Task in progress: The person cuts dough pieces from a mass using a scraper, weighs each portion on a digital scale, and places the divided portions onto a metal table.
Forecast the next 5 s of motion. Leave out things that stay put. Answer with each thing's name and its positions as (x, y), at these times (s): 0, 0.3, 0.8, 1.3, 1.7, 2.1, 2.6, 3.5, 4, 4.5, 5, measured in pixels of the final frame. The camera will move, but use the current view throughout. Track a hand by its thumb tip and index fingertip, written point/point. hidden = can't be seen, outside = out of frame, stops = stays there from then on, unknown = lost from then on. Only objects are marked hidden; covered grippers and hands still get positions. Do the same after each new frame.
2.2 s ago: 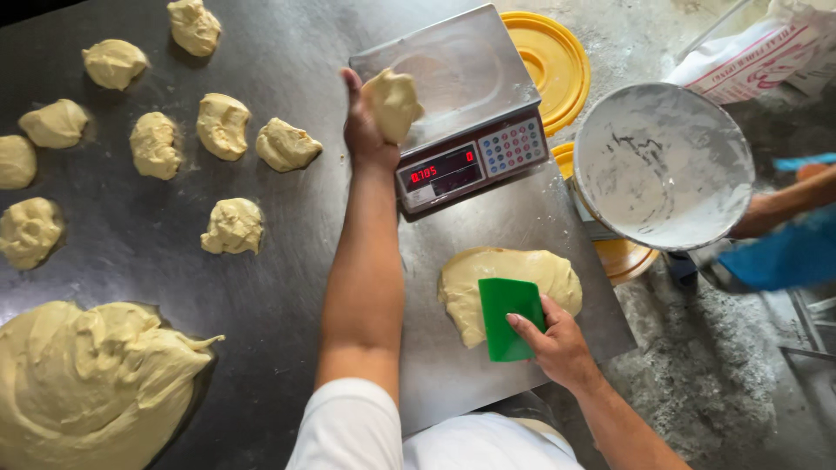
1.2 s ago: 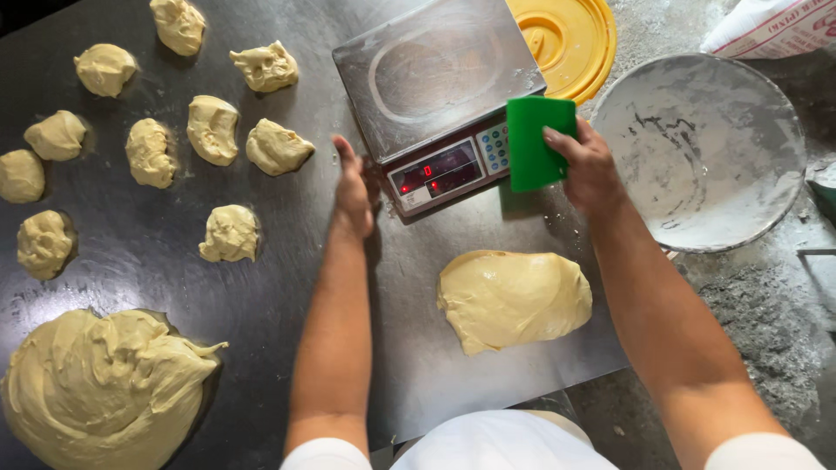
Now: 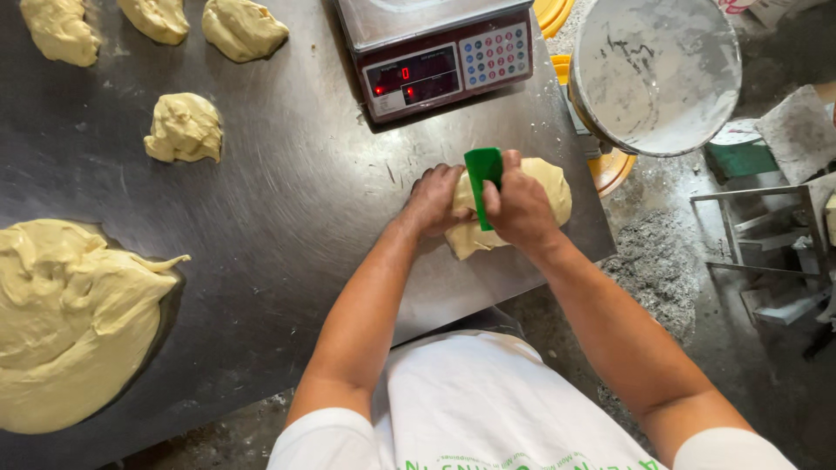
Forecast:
green plastic dough scraper: (485, 183) (458, 151) (466, 182) (519, 194) (549, 201) (511, 218) (464, 65) outside (596, 192) (584, 173) (578, 195)
yellow dough piece: (512, 200) (526, 199) (536, 176) (536, 176) (536, 176) (520, 178) (503, 192) (512, 191) stops
yellow dough portion: hidden (452, 198) (443, 192) outside outside outside outside outside outside outside hidden
left hand: (471, 220)/(461, 164) (458, 218)/(448, 181) (451, 215)/(438, 182) outside (421, 132)/(411, 152) (471, 229)/(458, 206) (390, 22)/outside (479, 189)/(463, 179) (480, 196)/(461, 179) outside outside
right hand: (488, 185)/(506, 159) (459, 164)/(473, 136) (465, 199)/(486, 178) (519, 192)/(524, 175) (543, 207)/(553, 187) (508, 228)/(517, 215) (471, 77)/(485, 39) outside (598, 189)/(602, 179) (588, 176)/(589, 168) (576, 201)/(582, 192)

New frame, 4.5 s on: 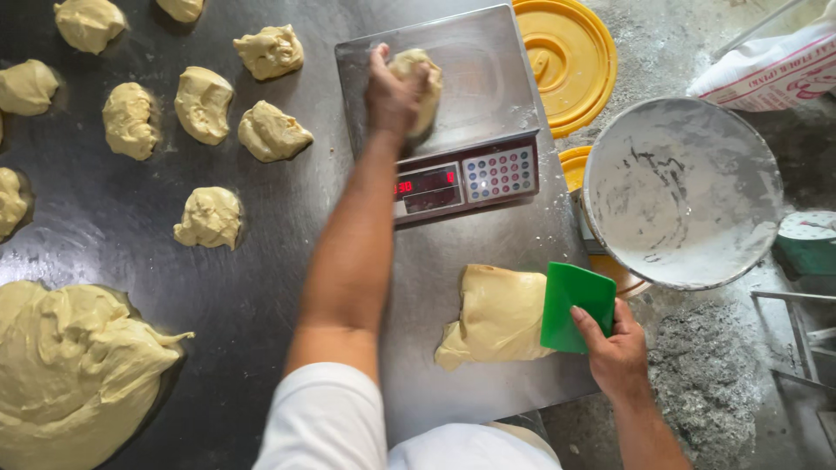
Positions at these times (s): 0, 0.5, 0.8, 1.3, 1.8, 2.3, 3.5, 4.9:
green plastic dough scraper: (576, 308) (563, 338) (488, 338) (505, 335) (515, 344) (580, 336) (463, 305) (530, 336)
yellow dough piece: (500, 315) (500, 315) (508, 333) (503, 322) stops
yellow dough portion: hidden hidden hidden (426, 398) (422, 314) (399, 140) (399, 140) hidden
left hand: (436, 55)/(411, 51) (390, 147)/(357, 119) (493, 350)/(472, 323) (457, 368)/(447, 321) (430, 280)/(427, 245) (417, 169)/(411, 164) (416, 242)/(401, 227) (397, 93)/(382, 79)
right hand: (579, 313)/(582, 301) (559, 345)/(568, 334) (499, 358)/(501, 337) (509, 344)/(515, 327) (515, 342)/(520, 316) (576, 335)/(580, 317) (462, 297)/(470, 281) (530, 339)/(530, 323)

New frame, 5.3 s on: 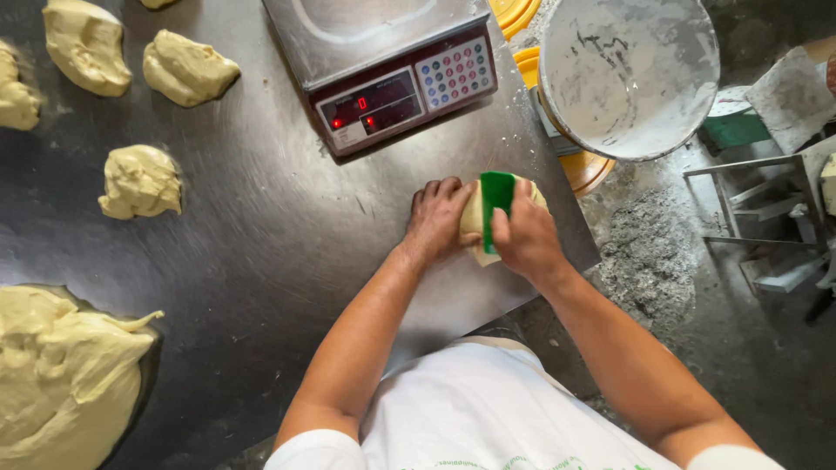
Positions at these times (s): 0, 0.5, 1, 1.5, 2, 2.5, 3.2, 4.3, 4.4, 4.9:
green plastic dough scraper: (495, 206) (481, 225) (531, 199) (556, 233) (512, 233) (494, 216) (558, 237) (543, 195) (517, 209) (422, 266)
yellow dough piece: (503, 215) (518, 207) (518, 207) (518, 207) (520, 202) (539, 201) (537, 189) (525, 184) stops
yellow dough portion: hidden (449, 221) outside outside outside outside outside outside (348, 94) (384, 254)
left hand: (477, 242)/(472, 180) (454, 247)/(447, 203) outside (493, 237)/(480, 220) (480, 234)/(479, 226) (399, 3)/outside (504, 215)/(497, 201) outside outside (395, 238)/(400, 210)
right hand: (498, 210)/(515, 185) (483, 226)/(503, 200) (533, 199)/(540, 184) (555, 240)/(565, 221) (514, 247)/(525, 223) (497, 221)/(503, 203) (555, 245)/(562, 233) (543, 216)/(537, 196) (527, 229)/(516, 206) (451, 262)/(432, 237)

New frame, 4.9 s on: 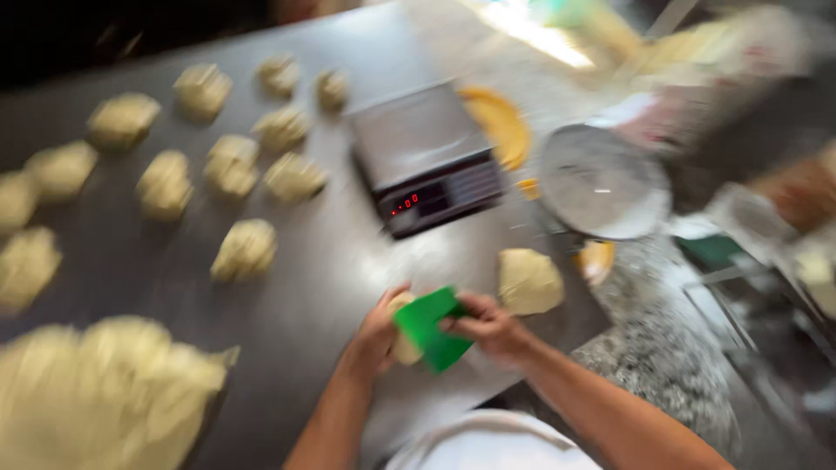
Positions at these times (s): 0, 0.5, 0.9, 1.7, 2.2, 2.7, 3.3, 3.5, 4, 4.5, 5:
green plastic dough scraper: (434, 328) (512, 299) (558, 298) (528, 294) (587, 320) (525, 315) (333, 144) (329, 139) (554, 242) (553, 276) (535, 284)
yellow dough piece: (529, 281) (529, 281) (529, 281) (527, 293) (526, 302) (482, 301) (482, 301) (482, 301) (516, 308) (483, 291) (483, 291)
yellow dough portion: (405, 329) (185, 285) (169, 283) (137, 280) stops
yellow dough portion: hidden hidden hidden (410, 187) (380, 157) (380, 157) (347, 165) (350, 167) (391, 159) (386, 157) (260, 242)
left hand: (411, 305)/(416, 289) (209, 280)/(182, 282) (476, 349)/(460, 264) (426, 207)/(395, 173) (522, 290)/(519, 272) (454, 280)/(444, 262) (349, 171)/(350, 170) (356, 183)/(358, 186) (516, 334)/(507, 305) (424, 163)/(380, 139) (261, 219)/(240, 224)
right hand: (456, 323)/(440, 305) (518, 296)/(509, 282) (560, 296)/(569, 285) (528, 294)/(531, 283) (588, 320)/(592, 312) (525, 318)/(528, 309) (346, 148)/(342, 129) (344, 140)/(340, 122) (557, 239)/(561, 228) (563, 276)/(564, 269) (542, 282)/(542, 274)

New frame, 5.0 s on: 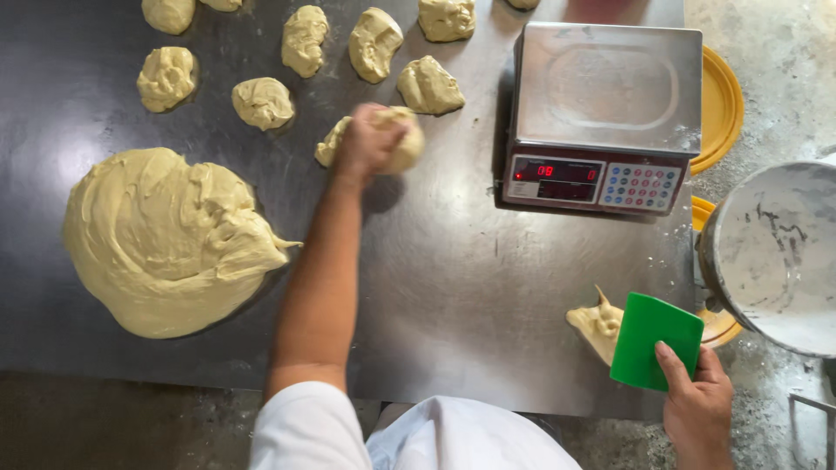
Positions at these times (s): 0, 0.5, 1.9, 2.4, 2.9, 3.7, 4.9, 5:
green plastic dough scraper: (656, 343) (639, 417) (679, 368) (601, 325) (559, 291) (107, 286) (210, 341) (190, 332)
yellow dough portion: (397, 138) (337, 80) (341, 102) stops
left hand: (410, 113)/(384, 105) (315, 60)/(328, 58) (590, 127)/(570, 93) (494, 286)/(462, 252) (524, 246)/(530, 249) (169, 257)/(130, 246) (260, 402)/(214, 365) (262, 404)/(221, 373)
right hand: (666, 348)/(670, 338) (650, 418)/(657, 410) (674, 377)/(685, 370) (606, 348)/(617, 334) (562, 312)/(576, 301) (116, 297)/(124, 276) (208, 340)/(220, 324) (193, 340)/(203, 326)

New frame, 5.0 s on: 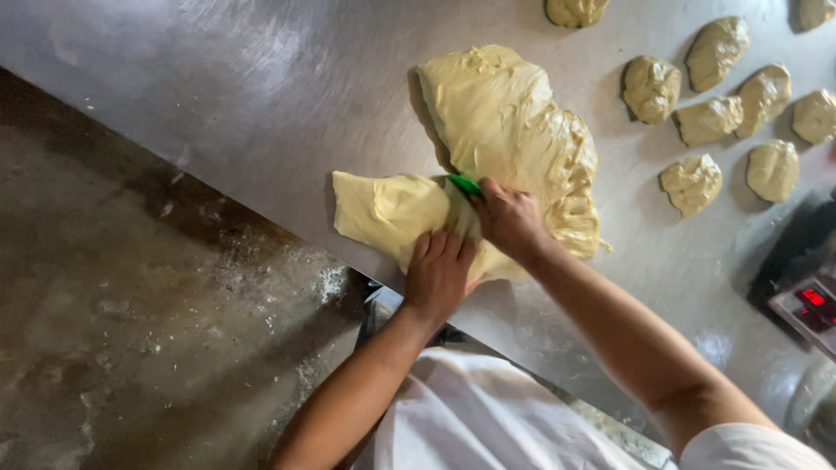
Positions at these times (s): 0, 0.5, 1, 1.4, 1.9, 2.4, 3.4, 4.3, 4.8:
green plastic dough scraper: (466, 187) (488, 204) (503, 210) (476, 290) (704, 460) (642, 406) (696, 432) (700, 432) (654, 374)
yellow dough piece: (756, 250) (756, 250) (756, 250) (756, 250) (756, 250) (747, 244) (728, 230) (725, 179) hidden
long yellow dough slab: (402, 219) (405, 219) (407, 225) (404, 268) (637, 388) (638, 394) (604, 356) (604, 356) (637, 366)
left hand: (482, 283)/(470, 237) (487, 280)/(491, 242) (414, 231)/(377, 147) (416, 265)/(418, 239) (649, 405)/(639, 369) (610, 351)/(611, 339) (813, 251)/(812, 226) (788, 158)/(773, 152) (614, 336)/(612, 317)
right hand: (469, 196)/(480, 191) (492, 214)/(499, 205) (507, 218)/(508, 205) (495, 290)/(481, 267) (705, 460)/(709, 446) (651, 411)/(661, 407) (701, 433)/(700, 424) (707, 436)/(708, 427) (652, 379)/(663, 379)

